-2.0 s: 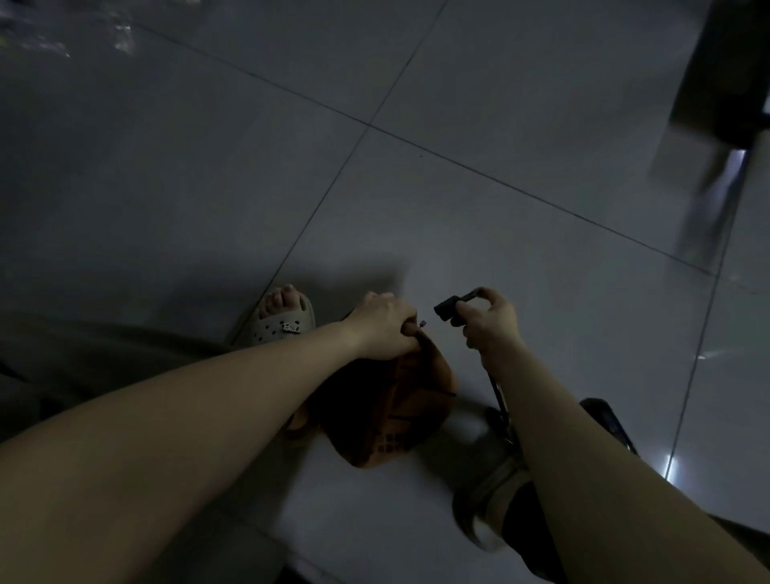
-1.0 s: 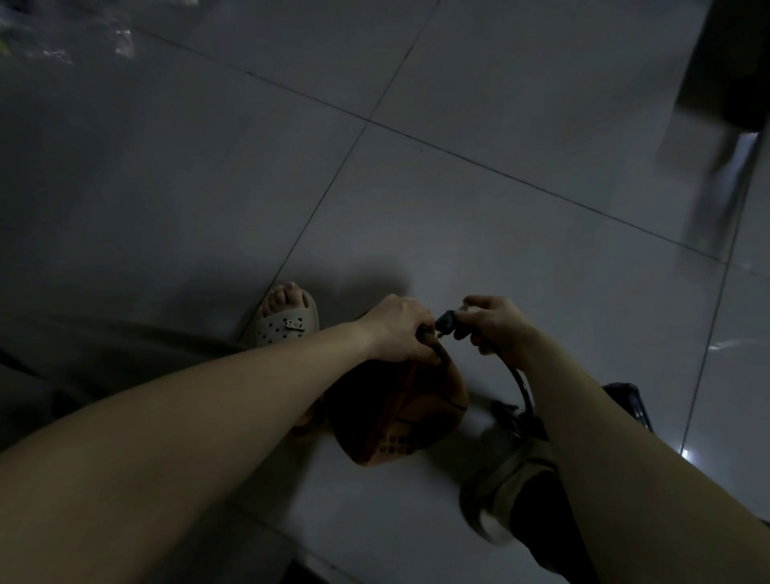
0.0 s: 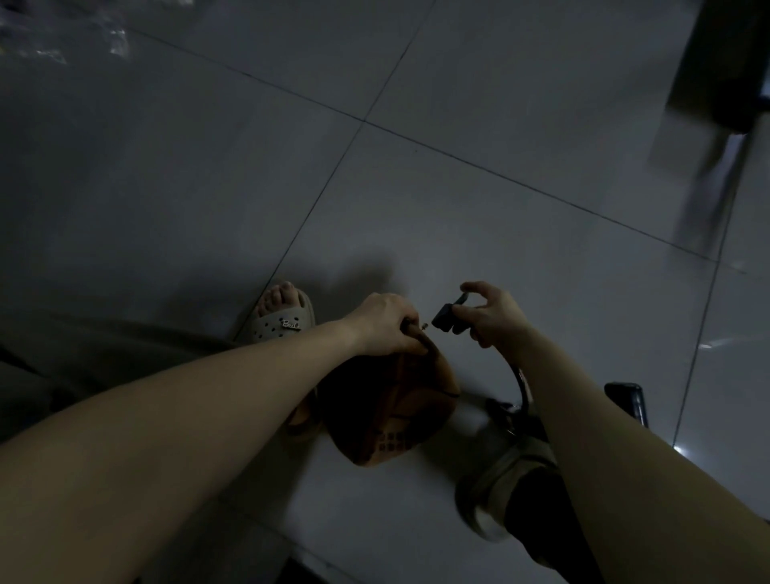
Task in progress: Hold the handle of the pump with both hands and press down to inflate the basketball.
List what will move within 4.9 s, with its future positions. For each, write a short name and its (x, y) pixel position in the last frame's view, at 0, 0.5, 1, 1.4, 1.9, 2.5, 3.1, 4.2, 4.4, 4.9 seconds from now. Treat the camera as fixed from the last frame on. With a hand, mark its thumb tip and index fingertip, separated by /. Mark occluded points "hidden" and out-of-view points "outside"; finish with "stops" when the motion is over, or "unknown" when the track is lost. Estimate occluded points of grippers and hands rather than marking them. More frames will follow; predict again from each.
right hand: (456, 306)/(463, 287) (448, 312)/(457, 291) (449, 319)/(457, 288) (448, 337)/(462, 293) (449, 336)/(458, 307) (451, 334)/(473, 321) (443, 333)/(453, 318) (440, 335)/(441, 312) (442, 332)/(452, 314) (443, 332)/(459, 323)

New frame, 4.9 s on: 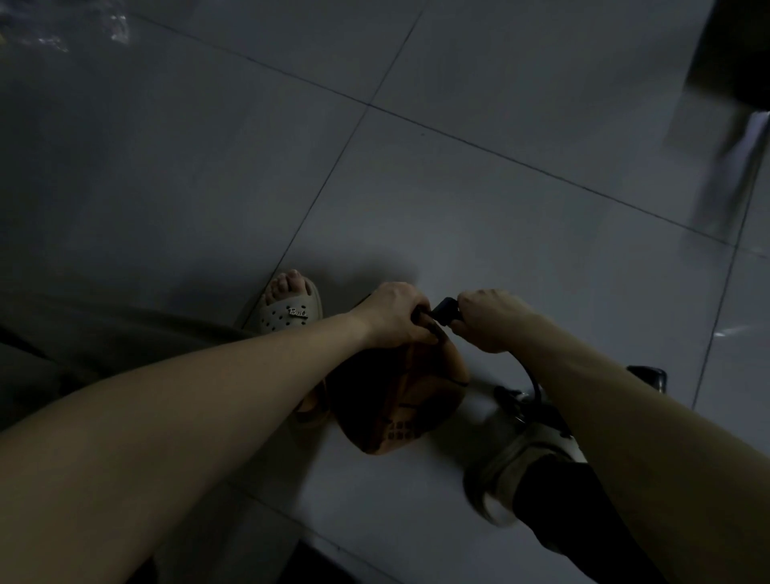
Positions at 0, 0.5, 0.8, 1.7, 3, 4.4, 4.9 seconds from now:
deflated orange basketball: (396, 384) (396, 384) (396, 387) (403, 425) (415, 513) stops
black hand pump with hose: (546, 413) (539, 412) (540, 413) (633, 437) (721, 425) (600, 429) (629, 412)
left hand: (439, 332)/(422, 320) (441, 335)/(418, 322) (435, 300)/(426, 311) (452, 315)/(434, 316) (465, 328)/(451, 311) (596, 404)/(611, 402) (621, 361)/(617, 342)
right hand: (451, 319)/(467, 310) (456, 313)/(470, 315) (456, 311)/(473, 312) (698, 346)/(713, 345) (755, 367)/outside (589, 425)/(627, 416) (642, 415)/(659, 386)

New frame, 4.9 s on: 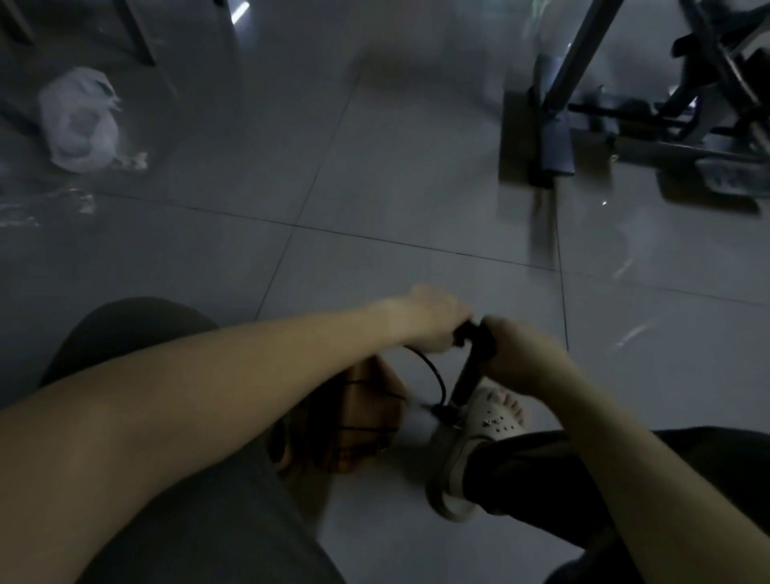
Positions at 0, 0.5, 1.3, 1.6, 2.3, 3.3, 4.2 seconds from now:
black hand pump with hose: (473, 364) (459, 386) (463, 372) (457, 391) (481, 395) (473, 392) (473, 395)
left hand: (458, 336)/(457, 328) (454, 377)/(450, 366) (452, 348)/(454, 340) (450, 381)/(447, 371) (468, 380)/(465, 378) (468, 378)/(468, 367) (474, 383)/(469, 373)
right hand: (478, 362)/(482, 344) (462, 388)/(476, 377) (460, 355)/(473, 346) (460, 401)/(469, 375) (508, 397)/(505, 383) (491, 397)/(491, 369) (496, 402)/(493, 382)

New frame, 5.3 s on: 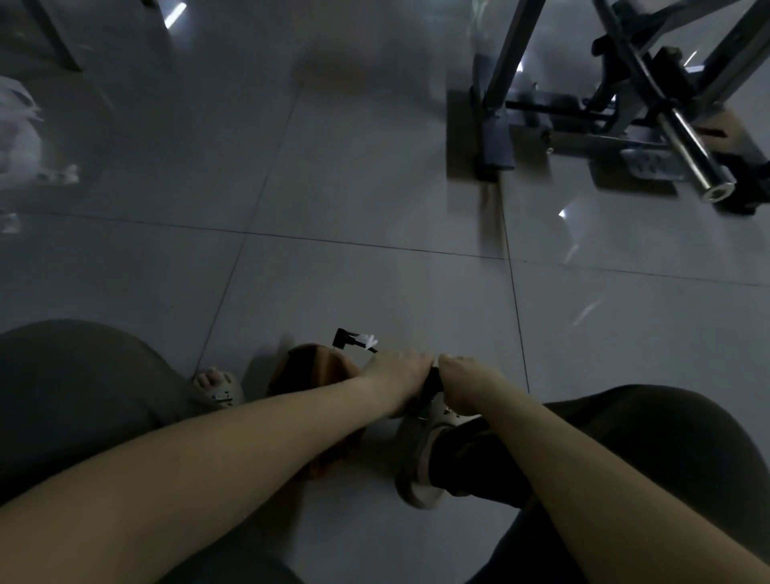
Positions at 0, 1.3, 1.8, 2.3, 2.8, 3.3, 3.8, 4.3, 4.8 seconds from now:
deflated orange basketball: (310, 391) (310, 391) (310, 391) (310, 391) (310, 391) (310, 391) (310, 391) (310, 391) (321, 410)
black hand pump with hose: (431, 385) (442, 339) (431, 384) (435, 360) (426, 379) (426, 354) (416, 370) (423, 376) (417, 384)
left hand: (415, 388)/(421, 365) (421, 304)/(428, 296) (410, 379)/(413, 363) (437, 333)/(442, 300) (418, 376)/(428, 333) (424, 299)/(441, 316) (426, 336)/(431, 344) (410, 310)/(415, 324) (329, 411)/(318, 373)
right hand: (446, 389)/(446, 369) (474, 330)/(471, 313) (434, 394)/(442, 377) (460, 366)/(471, 320) (428, 388)/(446, 343) (421, 365)/(433, 298) (424, 381)/(435, 327) (434, 352)/(439, 300) (423, 376)/(423, 326)

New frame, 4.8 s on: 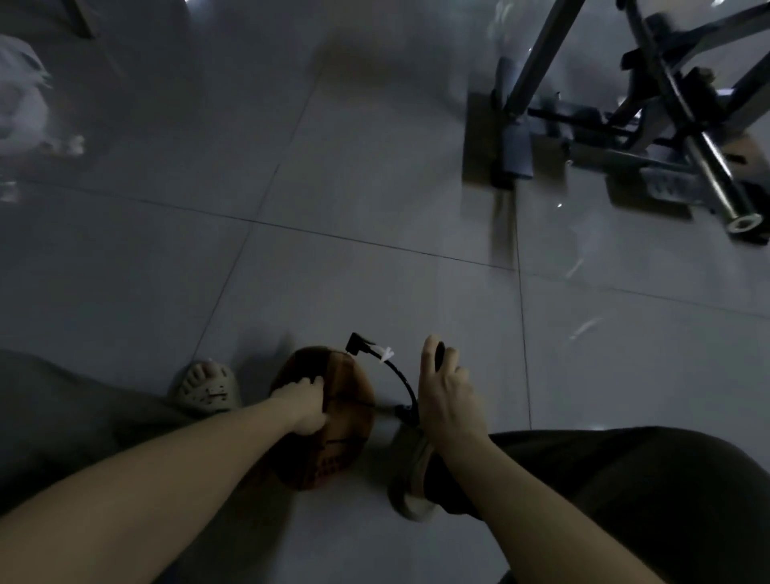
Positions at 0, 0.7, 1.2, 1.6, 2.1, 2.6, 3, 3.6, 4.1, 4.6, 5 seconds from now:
deflated orange basketball: (322, 417) (317, 416) (336, 348) (330, 347) (305, 359) (291, 374) stops
black hand pump with hose: (423, 397) (422, 397) (433, 378) (426, 381) (428, 379) (418, 386) (390, 410) (429, 398) (423, 403) (422, 422) (422, 410)
left hand: (328, 415)/(319, 374) (338, 390)/(330, 392) (350, 334)/(351, 339) (335, 334)/(339, 341) (319, 353)/(322, 338) (391, 347)/(416, 326) (381, 401)/(378, 398) (409, 384)/(404, 376) (415, 384)/(418, 370) (402, 414)/(409, 392) (416, 385)/(419, 372)
right hand: (430, 389)/(434, 337) (438, 377)/(452, 328) (446, 341)/(459, 286) (433, 376)/(443, 335) (438, 376)/(437, 336) (424, 396)/(429, 366) (397, 422)/(401, 392) (456, 394)/(454, 385) (439, 409)/(441, 387) (429, 439)/(435, 413) (437, 404)/(436, 387)

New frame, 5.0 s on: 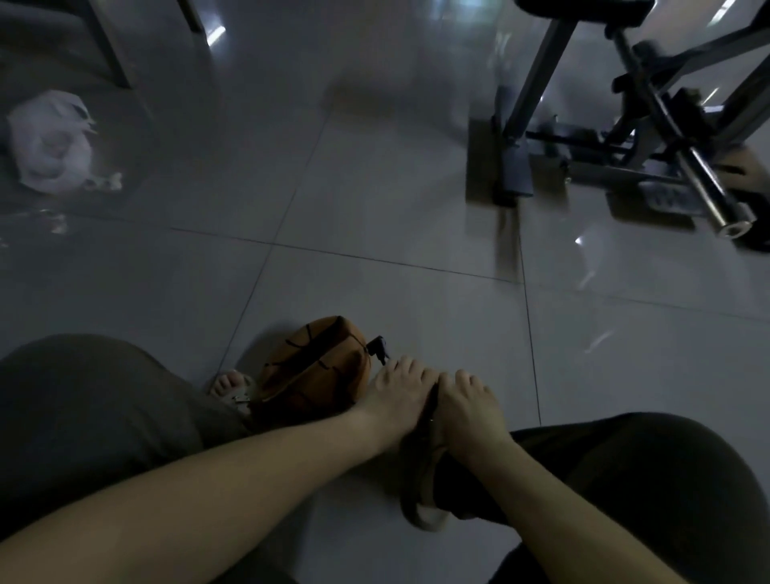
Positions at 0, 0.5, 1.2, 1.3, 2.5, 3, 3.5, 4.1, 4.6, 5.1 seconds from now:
black hand pump with hose: (430, 407) (424, 425) (432, 413) (429, 422) (431, 417) (422, 392) (419, 419) (420, 405) (429, 392) (423, 408)
left hand: (423, 383)/(427, 372) (410, 409)/(415, 401) (422, 390)/(424, 390) (418, 405)/(421, 399) (421, 414)/(427, 369) (397, 375)/(420, 338) (401, 408)/(412, 391) (402, 387)/(399, 387) (420, 351)/(416, 369) (414, 377)/(408, 393)
right hand: (443, 400)/(442, 386) (426, 435)/(441, 412) (439, 407)/(442, 391) (432, 419)/(440, 398) (434, 418)/(445, 381) (447, 403)/(452, 355) (435, 416)/(438, 413) (445, 404)/(441, 401) (449, 386)/(453, 387) (450, 387)/(449, 363)

